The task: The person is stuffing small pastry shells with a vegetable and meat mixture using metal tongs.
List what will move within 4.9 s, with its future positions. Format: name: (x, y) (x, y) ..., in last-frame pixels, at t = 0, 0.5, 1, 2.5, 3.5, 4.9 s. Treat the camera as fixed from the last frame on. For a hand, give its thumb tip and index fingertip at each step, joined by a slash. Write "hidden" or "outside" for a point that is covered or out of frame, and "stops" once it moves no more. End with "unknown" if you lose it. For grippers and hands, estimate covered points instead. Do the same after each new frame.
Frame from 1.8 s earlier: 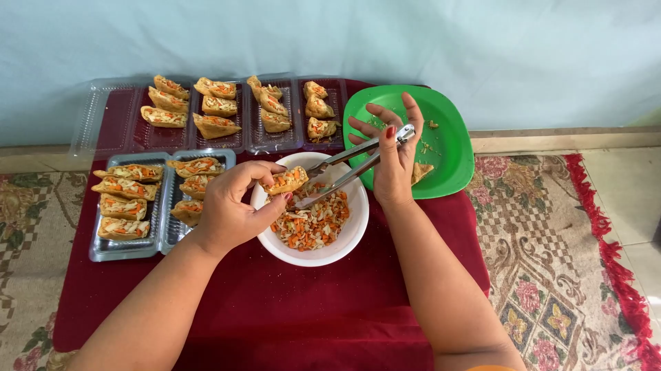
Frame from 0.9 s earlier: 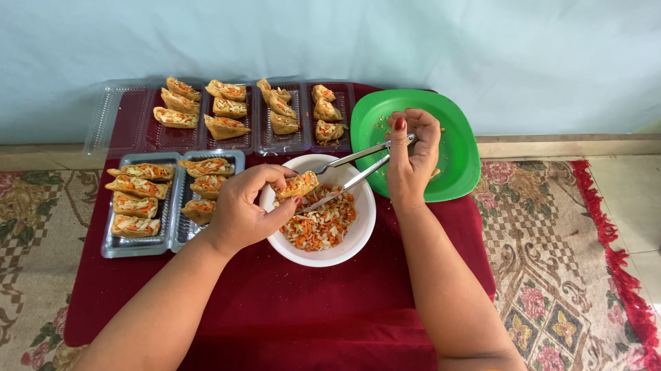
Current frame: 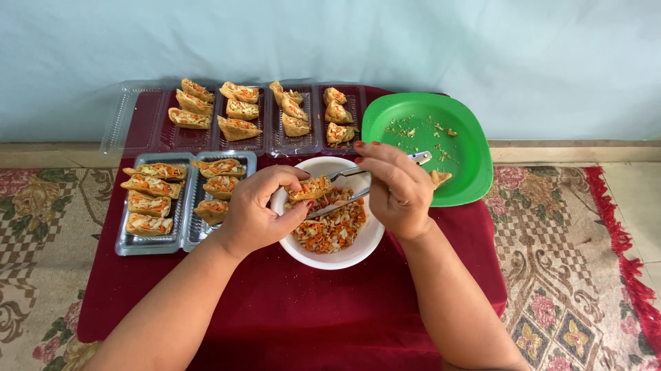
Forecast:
stuffed pastry shell: (309, 189) (309, 186) (310, 186) (314, 199) stops
left hand: (308, 199)/(298, 191) (307, 197)/(298, 186) (304, 196)/(297, 184) (312, 206)/(309, 188) (309, 205)/(305, 191) (312, 211)/(311, 183)
right hand: (370, 159)/(355, 167) (348, 167)/(345, 162) (336, 180)/(329, 160) (322, 205)/(317, 191) (321, 205)/(330, 188) (318, 209)/(320, 194)

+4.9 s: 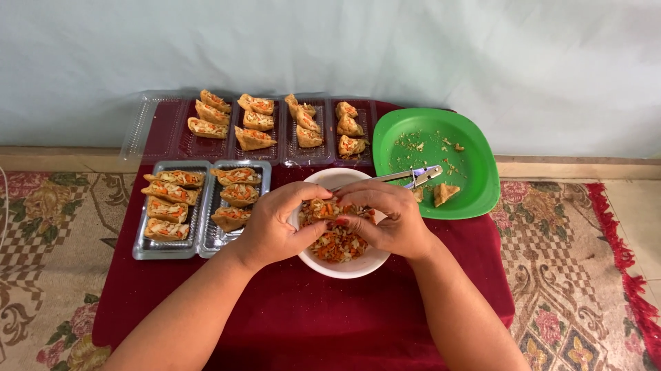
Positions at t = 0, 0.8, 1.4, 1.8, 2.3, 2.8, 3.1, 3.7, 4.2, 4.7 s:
left hand: (327, 221)/(328, 194) (331, 223)/(332, 199) (333, 223)/(337, 198) (333, 219)/(335, 206) (333, 217)/(335, 205) (333, 217)/(334, 206) (332, 218)/(334, 206) (331, 221)/(336, 211) (328, 221)/(335, 203) (329, 223)/(335, 210)
right hand: (334, 219)/(337, 205) (340, 215)/(343, 206) (332, 215)/(336, 205) (351, 204)/(346, 201) (347, 210)/(345, 202) (352, 211)/(347, 197) (351, 214)/(345, 195) (354, 223)/(345, 195) (351, 217)/(344, 191) (340, 218)/(340, 193)

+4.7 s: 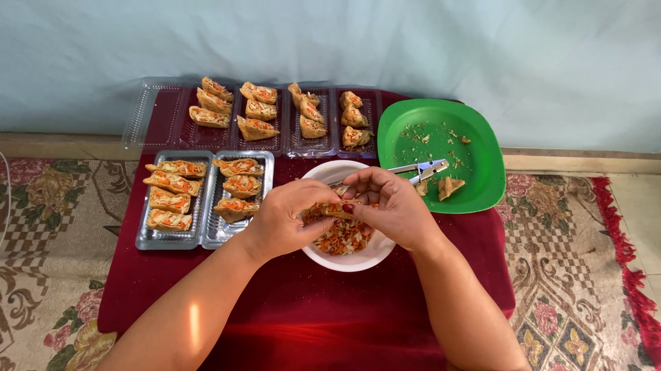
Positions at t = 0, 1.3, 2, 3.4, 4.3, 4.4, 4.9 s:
metal tongs: (400, 174) (400, 174) (400, 174) (384, 196) (424, 226) (424, 228) (437, 235)
stuffed pastry shell: (330, 208) (330, 211) (325, 210) (319, 196) stops
left hand: (335, 215)/(341, 201) (332, 220)/(333, 189) (330, 222)/(322, 216) (317, 210)/(305, 187) (324, 211)/(307, 188) stops
right hand: (346, 209)/(345, 184) (337, 219)/(344, 207) (352, 205)/(344, 208) (359, 223)/(369, 185) (384, 231)/(425, 211) (381, 232)/(419, 215) (393, 235)/(431, 223)

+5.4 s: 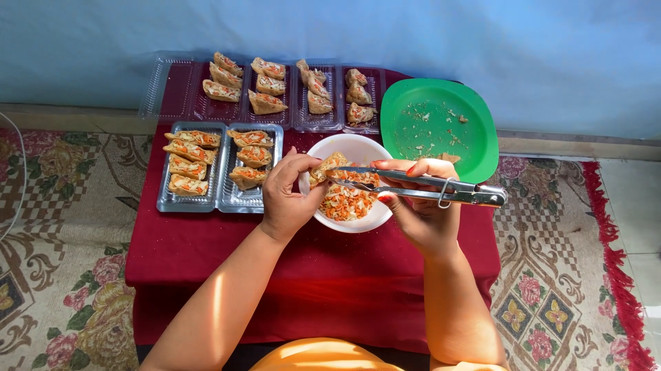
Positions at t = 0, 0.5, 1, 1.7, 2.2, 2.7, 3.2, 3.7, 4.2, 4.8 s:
metal tongs: (418, 185) (442, 194) (433, 193) (419, 219) (411, 229) (423, 229) (417, 208) (415, 204) (426, 209) (418, 192)
right hand: (378, 192)/(412, 174) (402, 208)/(435, 185) (394, 209)/(425, 181) (386, 224)/(413, 209) (376, 228)/(402, 220) (385, 227)/(415, 223) (379, 205)/(411, 197) (376, 201)/(408, 195) (392, 208)/(421, 196) (394, 195)/(408, 182)

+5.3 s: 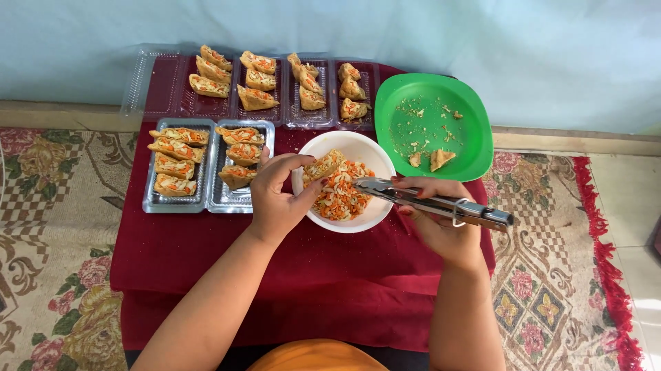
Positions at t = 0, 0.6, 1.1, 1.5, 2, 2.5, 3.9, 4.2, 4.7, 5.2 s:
metal tongs: (432, 203) (409, 200) (425, 208) (395, 216) (394, 216) (391, 217) (414, 186) (412, 188) stops
left hand: (323, 178)/(310, 161) (323, 180)/(315, 163) (327, 182)/(314, 163) (323, 182)/(314, 168) (320, 181)/(314, 167) (323, 180)/(314, 167) (324, 180)/(319, 168) (323, 180)/(319, 171) (319, 181)/(316, 165) (319, 180)/(314, 163)
right hand: (399, 205)/(422, 195) (377, 206)/(405, 194) (390, 208)/(422, 198) (364, 216)/(392, 207) (356, 219)/(391, 207) (360, 220)/(397, 206) (391, 195)/(422, 172) (388, 197)/(417, 176) (389, 199)/(419, 178) (391, 201)/(421, 180)

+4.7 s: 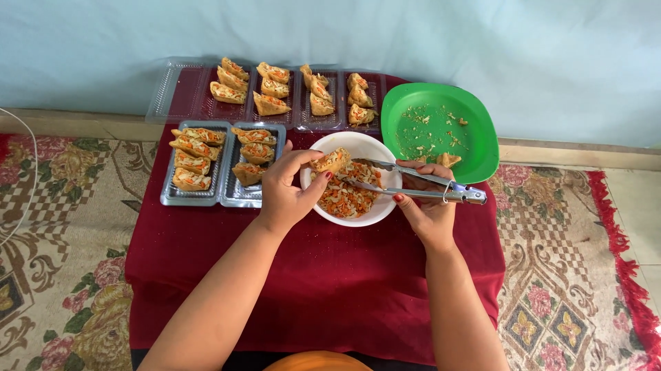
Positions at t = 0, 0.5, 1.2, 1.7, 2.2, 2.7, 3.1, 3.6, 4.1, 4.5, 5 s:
metal tongs: (415, 182) (417, 185) (417, 185) (423, 186) (396, 199) (421, 196) (417, 193) (399, 199) (431, 193) (441, 200) (418, 214)
left hand: (326, 174)/(322, 156) (326, 172)/(321, 155) (327, 174)/(328, 161) (324, 175)/(319, 148) (324, 173)/(315, 146) stops
right hand: (394, 192)/(423, 172) (396, 194)/(425, 173) (394, 194)/(424, 174) (400, 196)/(432, 176) (364, 209)/(385, 187) (391, 211)/(411, 184) (382, 207)/(415, 182) (364, 200)/(399, 190) (401, 197)/(438, 184) (419, 206)/(451, 192) (387, 216)/(414, 205)

